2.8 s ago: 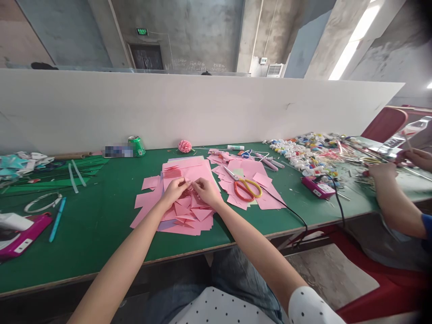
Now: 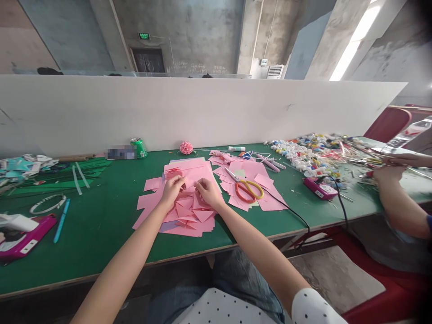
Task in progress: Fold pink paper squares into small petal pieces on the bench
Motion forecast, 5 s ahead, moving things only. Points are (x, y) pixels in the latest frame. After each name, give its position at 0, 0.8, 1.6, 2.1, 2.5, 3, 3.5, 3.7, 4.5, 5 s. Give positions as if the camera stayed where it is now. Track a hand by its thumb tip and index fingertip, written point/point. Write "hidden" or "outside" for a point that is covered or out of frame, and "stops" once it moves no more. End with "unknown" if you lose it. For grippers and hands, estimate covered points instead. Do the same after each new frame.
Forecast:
left hand: (188, 178)/(184, 186) (185, 177)/(184, 182) (192, 180)/(190, 184) (191, 181)/(190, 185) (192, 183)/(191, 188) (192, 183)/(190, 188) (191, 185)/(187, 190) (187, 184)/(185, 189) (184, 185)/(185, 182) (184, 186)/(187, 185)

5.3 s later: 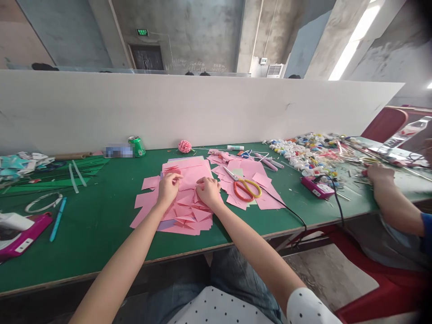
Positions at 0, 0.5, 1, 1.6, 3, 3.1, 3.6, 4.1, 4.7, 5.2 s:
folded pink paper square: (189, 184) (189, 184) (194, 181) (202, 176) (198, 177) (197, 177) (194, 178) (197, 175) stops
left hand: (178, 181)/(183, 179) (180, 176)/(181, 176) (186, 184)/(189, 184) (189, 186)/(192, 185) (196, 188)/(196, 187) (197, 188)/(196, 187) (197, 186)/(194, 186) (188, 178)/(188, 181) (191, 179)/(189, 182) (195, 182)/(192, 185)
right hand: (200, 187)/(197, 184) (200, 185)/(198, 183) (201, 182)/(199, 177) (206, 181)/(204, 172) (205, 180)/(199, 173) (204, 179)/(198, 173) (198, 179)/(192, 175) (200, 176)/(200, 177) stops

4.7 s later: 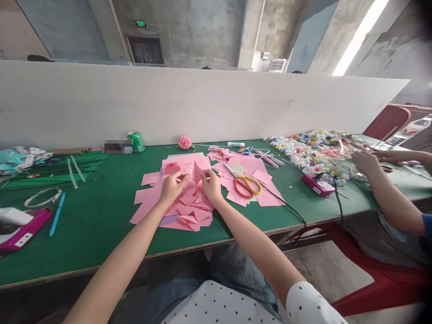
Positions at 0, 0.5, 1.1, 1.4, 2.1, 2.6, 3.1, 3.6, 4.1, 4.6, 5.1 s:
left hand: (191, 176)/(189, 179) (195, 178)/(192, 181) (197, 181)/(192, 175) (197, 182)/(193, 176) (197, 182)/(193, 177) (195, 184)/(193, 176) (196, 183)/(192, 179) (196, 182)/(192, 177) (195, 184)/(192, 176) (196, 182)/(195, 177) (192, 179)/(191, 171)
right hand: (203, 172)/(201, 175) (204, 171)/(200, 175) (201, 172)/(197, 176) (199, 175)/(198, 175) (203, 176)/(201, 174) (203, 175)/(199, 179) (204, 178)/(201, 174) (205, 176)/(203, 181) (215, 169)/(212, 173) (204, 175)/(202, 173) (199, 176)/(200, 176)

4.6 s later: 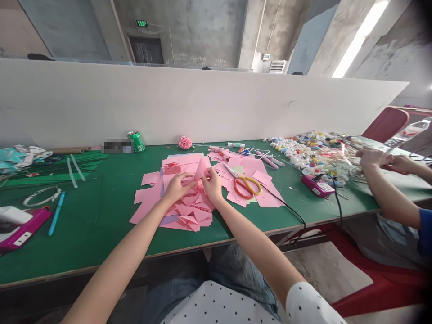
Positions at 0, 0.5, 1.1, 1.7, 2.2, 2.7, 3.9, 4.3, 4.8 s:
folded pink paper square: (199, 172) (193, 172) (192, 174) (191, 175) (191, 177) (192, 178) (190, 175) (189, 178) (190, 179)
left hand: (196, 182)/(195, 177) (192, 179)/(191, 171) (190, 174)/(189, 177) (187, 174)/(187, 173) (188, 172)/(192, 175) (193, 177)/(190, 175) (191, 177)/(186, 169) (190, 177)/(187, 170) (192, 179)/(189, 177)
right hand: (204, 175)/(202, 173) (200, 176)/(200, 176) (200, 173)/(198, 174) (203, 178)/(192, 174) (197, 175)/(196, 175) (197, 174)/(198, 178) (196, 174)/(199, 180) (193, 177)/(196, 182) (192, 178)/(194, 181)

